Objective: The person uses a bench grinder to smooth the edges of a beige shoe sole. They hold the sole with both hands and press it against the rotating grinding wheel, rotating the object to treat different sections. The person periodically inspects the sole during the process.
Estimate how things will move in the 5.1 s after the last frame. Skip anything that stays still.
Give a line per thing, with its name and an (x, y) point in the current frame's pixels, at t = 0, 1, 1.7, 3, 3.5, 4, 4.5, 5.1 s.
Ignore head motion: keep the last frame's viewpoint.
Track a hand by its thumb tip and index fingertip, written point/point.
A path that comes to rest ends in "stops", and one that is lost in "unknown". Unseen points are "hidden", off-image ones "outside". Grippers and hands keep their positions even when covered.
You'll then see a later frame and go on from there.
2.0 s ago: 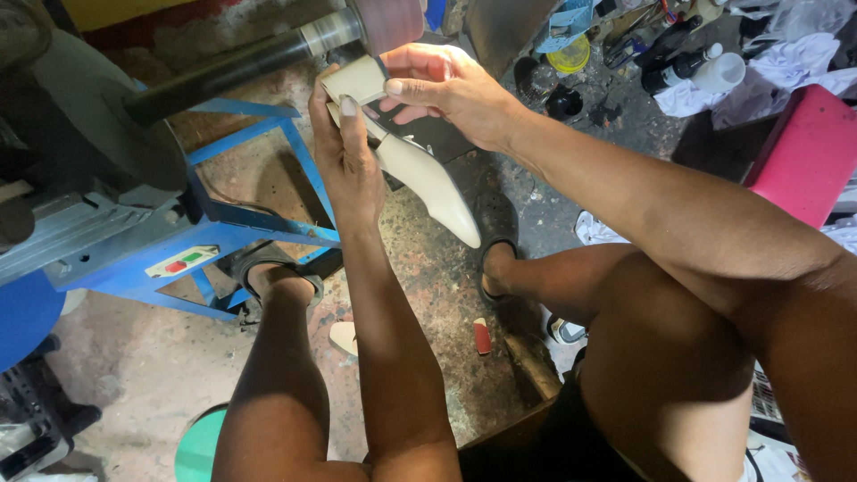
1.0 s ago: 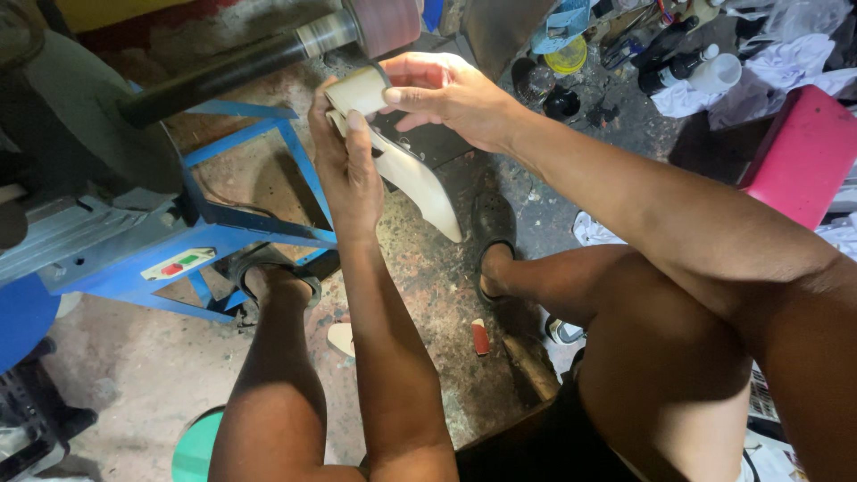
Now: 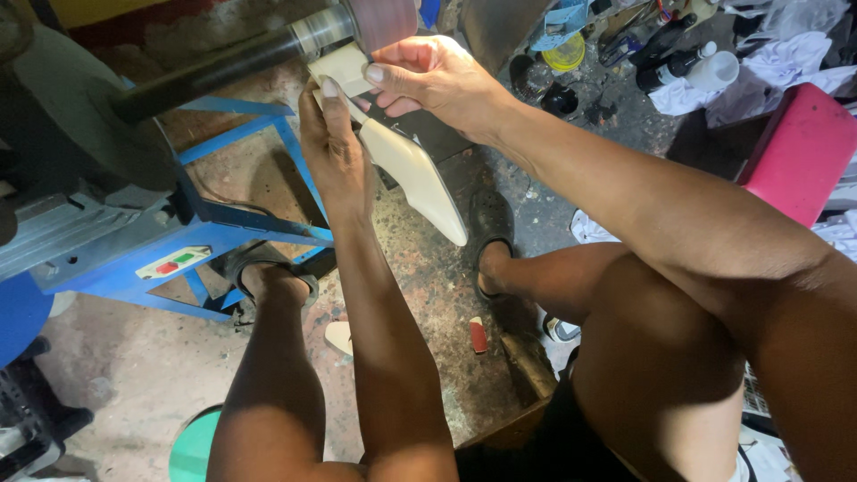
left hand: (325, 86)/(346, 76) (351, 112)/(328, 73) (333, 104)/(320, 67) (342, 106)/(318, 63) (333, 104)/(334, 76) (327, 97)/(337, 74) (333, 103)/(330, 66) (339, 110)/(321, 65)
right hand: (373, 75)/(366, 66) (390, 107)/(364, 68) (374, 88)/(359, 73) (380, 90)/(361, 72) (374, 88)/(363, 74) (370, 79)/(361, 70) (376, 86)/(363, 72) (380, 90)/(363, 70)

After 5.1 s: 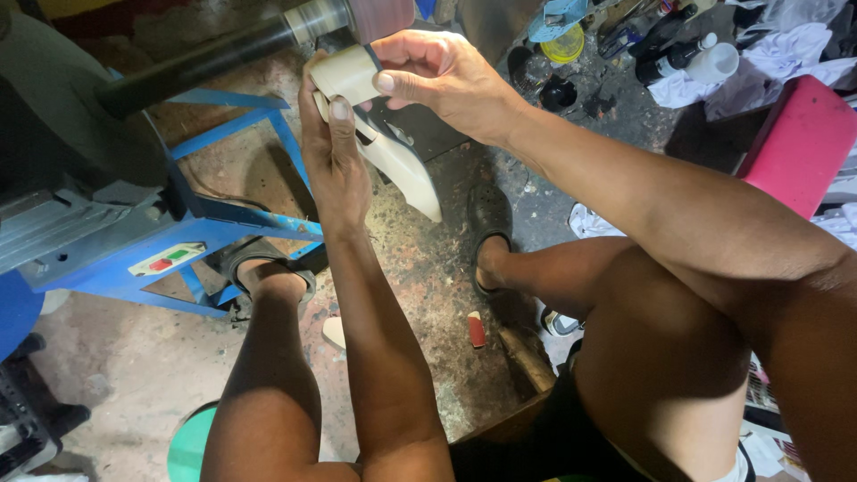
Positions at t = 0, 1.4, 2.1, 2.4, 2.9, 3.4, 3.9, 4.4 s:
beige block-heeled shoe: (379, 143) (378, 128) (400, 125) (395, 117) (393, 113) (395, 122) (402, 129) (398, 141)
left hand: (337, 103)/(318, 57) (362, 111)/(330, 70) (306, 65)/(331, 79) (302, 66)/(327, 71) (301, 60)/(327, 65) (305, 66)/(325, 75) (307, 61)/(331, 76) (315, 78)/(326, 75)
right hand: (379, 83)/(361, 62) (404, 100)/(373, 69) (373, 72)/(356, 54) (371, 65)/(352, 58) (368, 60)/(354, 63) (371, 65)/(365, 63) (375, 70)/(361, 53) (385, 74)/(363, 55)

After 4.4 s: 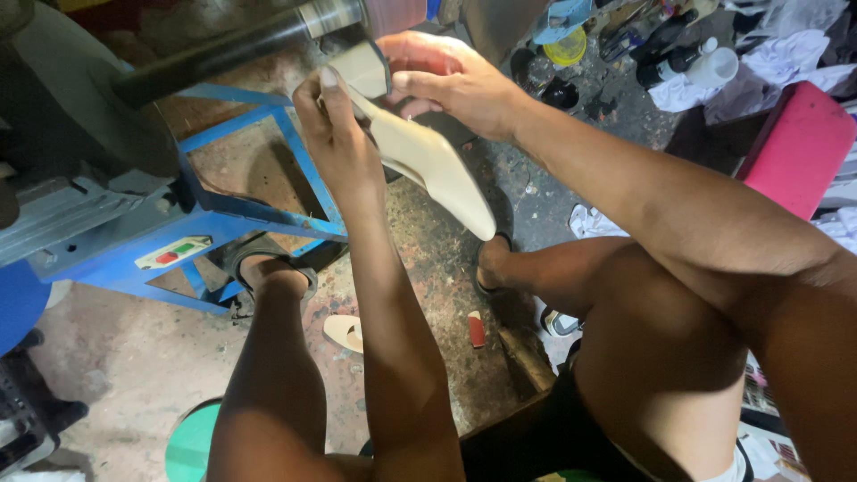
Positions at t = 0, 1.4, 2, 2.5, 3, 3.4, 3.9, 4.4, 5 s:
beige block-heeled shoe: (406, 142) (395, 126) (400, 123) (409, 155) (401, 152) (405, 144) (407, 150) (406, 151) (396, 142)
left hand: (326, 77)/(336, 74) (313, 67)/(343, 82) (315, 62)/(344, 78) (334, 86)/(346, 81) (327, 87)/(340, 83) (328, 75)/(344, 77) (333, 80)/(342, 71) (336, 87)/(341, 63) (370, 109)/(341, 70)
right hand: (396, 75)/(374, 56) (380, 71)/(371, 76) (384, 64)/(386, 80) (402, 81)/(380, 59) (385, 81)/(375, 62) (388, 70)/(379, 58) (393, 75)/(380, 54) (397, 83)/(377, 55) (411, 81)/(383, 60)

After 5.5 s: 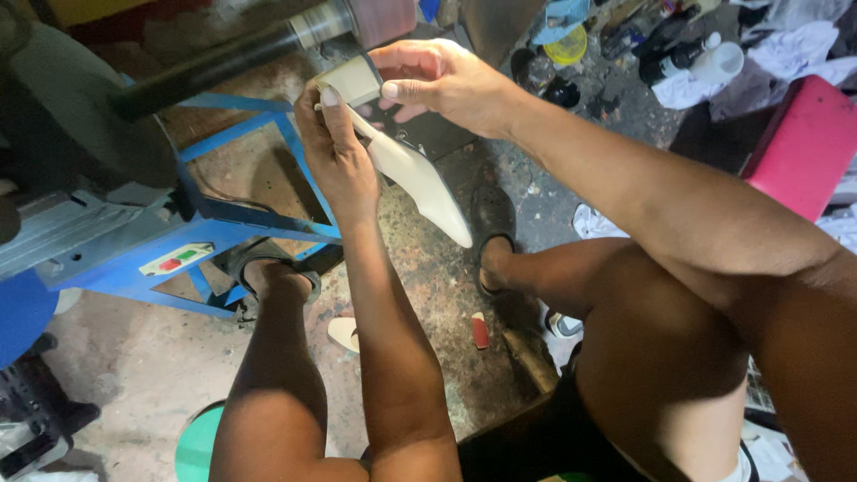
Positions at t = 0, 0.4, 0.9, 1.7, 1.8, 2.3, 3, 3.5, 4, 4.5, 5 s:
beige block-heeled shoe: (392, 154) (398, 141) (397, 142) (390, 143) (386, 134) (381, 128) (380, 132) (380, 134) (378, 126) (374, 106) (381, 145)
left hand: (327, 94)/(329, 79) (315, 77)/(337, 88) (317, 77)/(338, 85) (328, 92)/(324, 60) (336, 96)/(324, 59) (347, 100)/(329, 63) (333, 94)/(319, 57) (336, 102)/(318, 61) (348, 109)/(318, 65) (374, 115)/(338, 67) (329, 93)/(327, 64)
right hand: (385, 91)/(364, 64) (376, 69)/(366, 54) (379, 71)/(369, 64) (391, 86)/(366, 53) (394, 84)/(366, 47) (389, 77)/(367, 47) (379, 69)/(359, 54) (382, 74)/(365, 52) (396, 74)/(373, 50) (404, 75)/(376, 58) (382, 75)/(367, 60)

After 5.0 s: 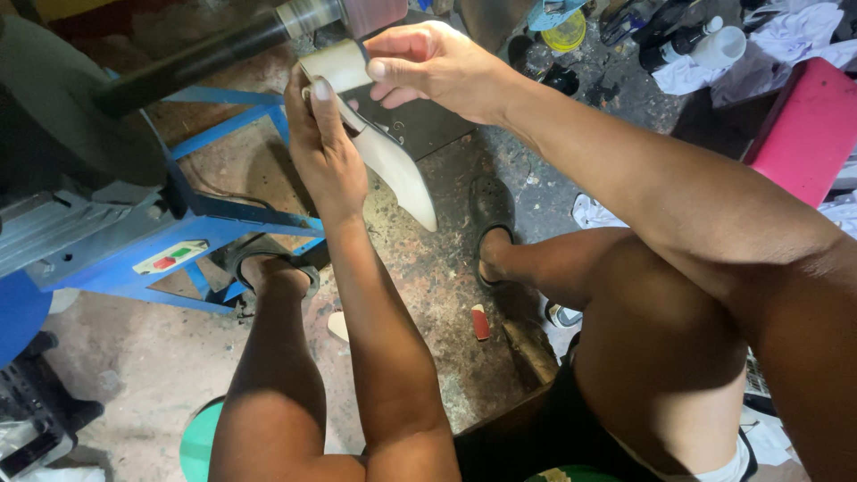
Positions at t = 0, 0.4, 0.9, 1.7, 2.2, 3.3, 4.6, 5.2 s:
beige block-heeled shoe: (374, 142) (372, 138) (371, 133) (368, 121) (362, 97) (332, 71) stops
left hand: (319, 91)/(317, 62) (310, 80)/(320, 60) (319, 90)/(306, 54) (333, 101)/(305, 58) (368, 123)/(334, 74) (295, 71)/(307, 55) (292, 76)/(316, 61) (285, 61)/(319, 61)
right hand: (373, 71)/(358, 56) (364, 63)/(351, 57) (375, 69)/(356, 47) (387, 85)/(360, 56) (399, 77)/(374, 68) (366, 56)/(345, 52) stops

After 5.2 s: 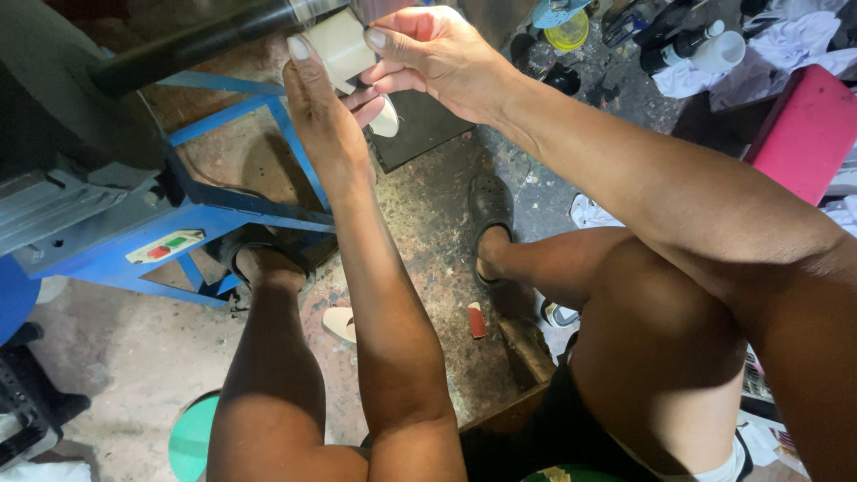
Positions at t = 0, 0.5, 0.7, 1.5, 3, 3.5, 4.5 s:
left hand: (291, 45)/(325, 47) (303, 57)/(331, 47) (308, 62)/(330, 44) (317, 72)/(323, 33) (292, 59)/(306, 31) (300, 64)/(301, 27) (306, 61)/(269, 26)
right hand: (376, 38)/(357, 38) (385, 44)/(363, 37) (388, 47)/(366, 33) (393, 58)/(360, 29) (373, 50)/(351, 38) (382, 56)/(358, 37) (375, 63)/(352, 38)

